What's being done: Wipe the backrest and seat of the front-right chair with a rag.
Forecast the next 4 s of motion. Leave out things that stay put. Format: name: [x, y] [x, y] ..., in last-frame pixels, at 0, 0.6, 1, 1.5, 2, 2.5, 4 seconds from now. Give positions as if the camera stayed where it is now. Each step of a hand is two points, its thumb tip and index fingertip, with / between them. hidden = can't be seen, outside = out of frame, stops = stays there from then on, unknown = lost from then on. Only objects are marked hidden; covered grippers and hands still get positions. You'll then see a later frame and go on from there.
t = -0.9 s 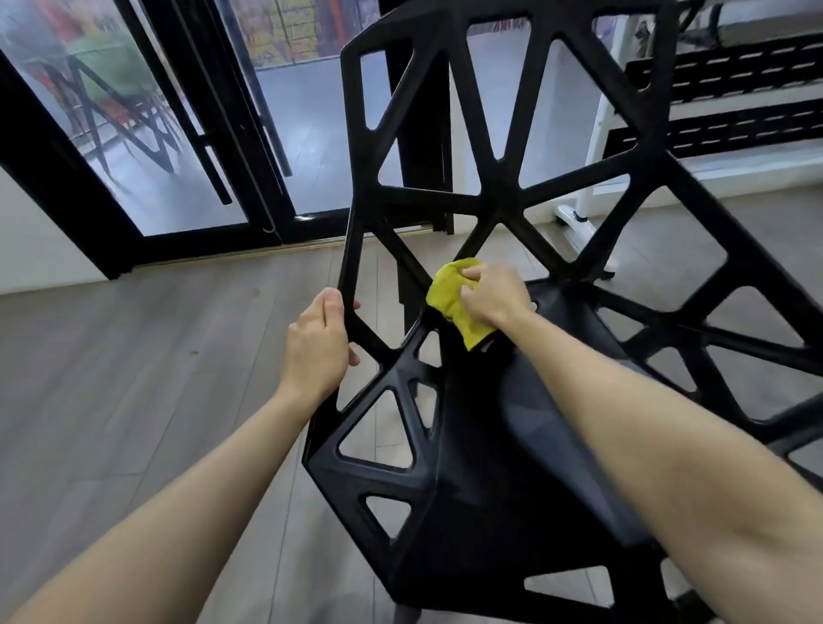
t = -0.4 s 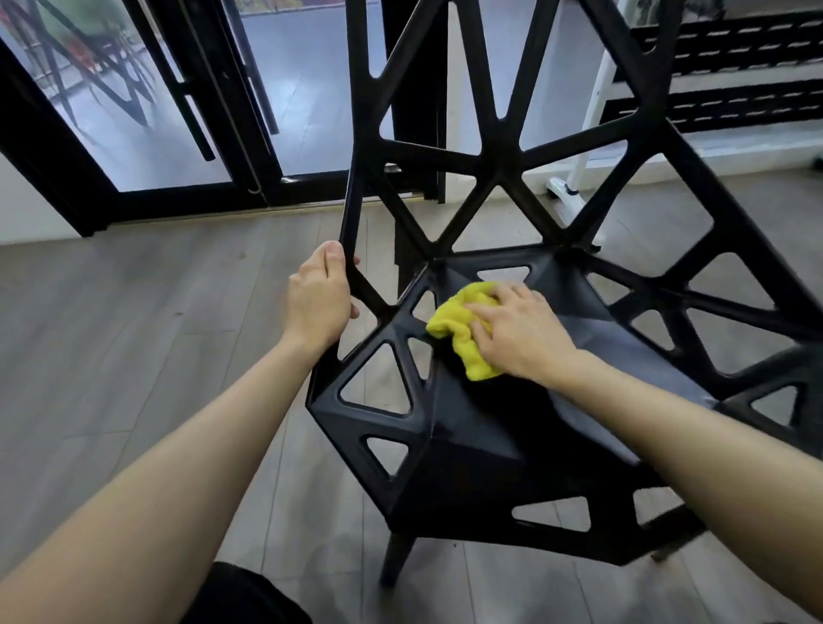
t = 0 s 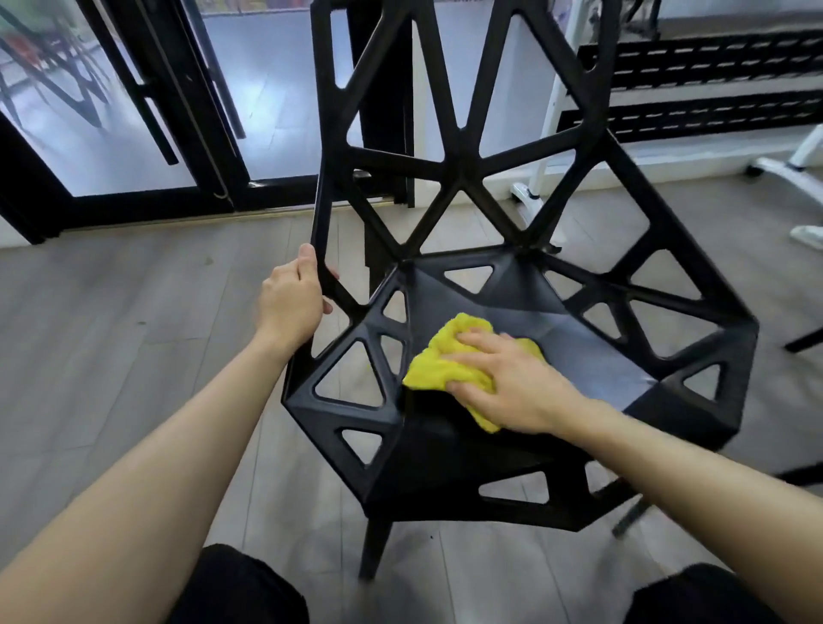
yellow rag: [463, 365] [511, 417] [496, 430] [446, 487] [597, 440] [624, 429] hidden
black lattice chair: [482, 293] [484, 284] [483, 286] [474, 301] [520, 284] [541, 257] hidden
left hand: [303, 245]/[336, 281] [304, 245]/[340, 272] [305, 247]/[337, 272] [304, 272]/[335, 296] [418, 292]/[391, 298] [438, 301]/[395, 325] unknown
right hand: [448, 384]/[445, 356] [455, 434]/[475, 404] [465, 440]/[478, 407] [406, 535]/[412, 483] [570, 434]/[564, 415] [601, 444]/[603, 406] unknown

